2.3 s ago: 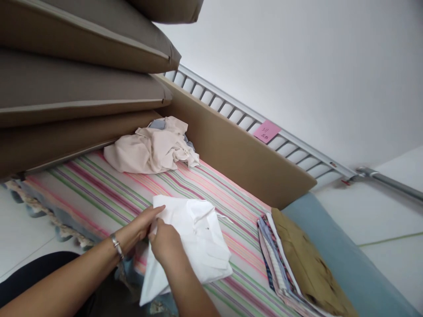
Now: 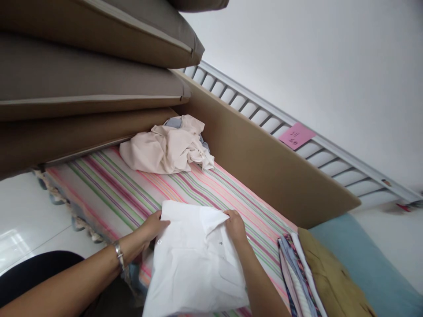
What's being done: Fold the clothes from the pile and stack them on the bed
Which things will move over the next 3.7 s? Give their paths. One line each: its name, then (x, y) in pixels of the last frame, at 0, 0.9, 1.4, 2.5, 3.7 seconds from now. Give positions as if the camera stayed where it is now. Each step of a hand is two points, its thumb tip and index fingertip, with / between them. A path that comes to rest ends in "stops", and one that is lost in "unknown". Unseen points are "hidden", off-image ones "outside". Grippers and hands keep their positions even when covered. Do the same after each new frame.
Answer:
right hand: (230, 220)/(223, 214) (225, 219)/(221, 216) (228, 220)/(224, 218) (226, 219)/(220, 215) (226, 221)/(231, 211)

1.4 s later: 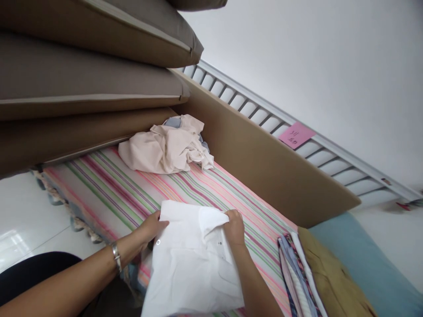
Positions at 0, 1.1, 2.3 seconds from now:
right hand: (228, 220)/(223, 218) (225, 219)/(220, 215) (226, 221)/(230, 211)

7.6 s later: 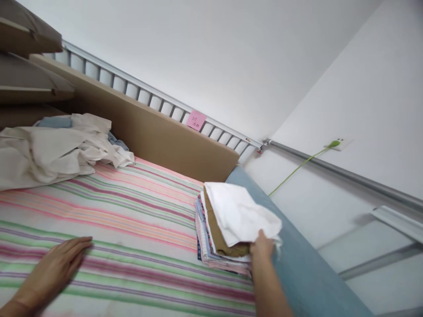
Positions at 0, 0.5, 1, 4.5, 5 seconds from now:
white folded shirt: hidden (235, 225) (235, 227) (227, 230) (227, 230)
cream long-sleeved shirt: (43, 156) (43, 156) (43, 156) (84, 260) (81, 269)

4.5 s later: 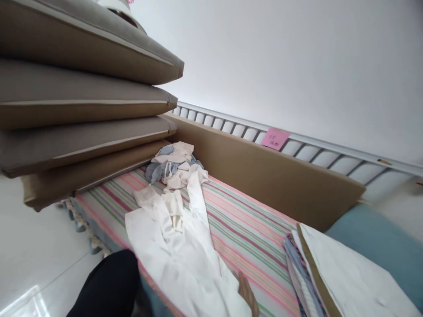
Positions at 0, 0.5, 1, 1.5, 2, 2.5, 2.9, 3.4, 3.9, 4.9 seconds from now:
cream long-sleeved shirt: (182, 255) (187, 262) (185, 261) (171, 247) (167, 249) (172, 252) (167, 254) (169, 253) (198, 225) (144, 182)
right hand: (234, 290)/(232, 271) (231, 290)/(233, 274) (233, 302)/(232, 288) (226, 306)/(226, 292) (186, 282)/(182, 274) (212, 305)/(214, 291) outside/(200, 297) (206, 315)/(198, 293) (300, 246)/(291, 240) (140, 247)/(141, 264)

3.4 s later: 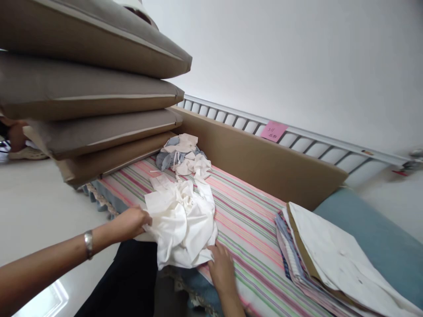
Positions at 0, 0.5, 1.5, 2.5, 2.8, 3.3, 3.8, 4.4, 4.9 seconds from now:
cream long-sleeved shirt: (183, 222) (209, 203) (172, 169) (218, 217) (223, 215) (213, 228) (215, 222) (219, 218) (217, 225)
left hand: (147, 227)/(150, 230) (168, 167)/(168, 171) (183, 100)/(182, 105) unknown
right hand: (214, 260)/(207, 248) (282, 198)/(277, 198) (173, 204)/(174, 216) (223, 246)/(219, 252) (247, 256)/(248, 266) (227, 277)/(226, 277) (231, 264)/(228, 266) (244, 259)/(242, 262) (242, 259)/(239, 261)

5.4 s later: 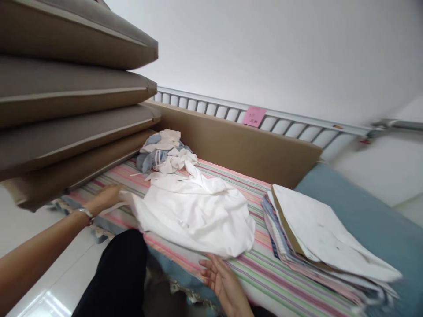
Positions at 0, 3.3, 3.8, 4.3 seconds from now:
cream long-sleeved shirt: (195, 214) (204, 243) (203, 242) (212, 233)
left hand: (127, 194)/(127, 190) (124, 217)/(123, 218) (111, 231)/(110, 228) (195, 213)/(191, 215)

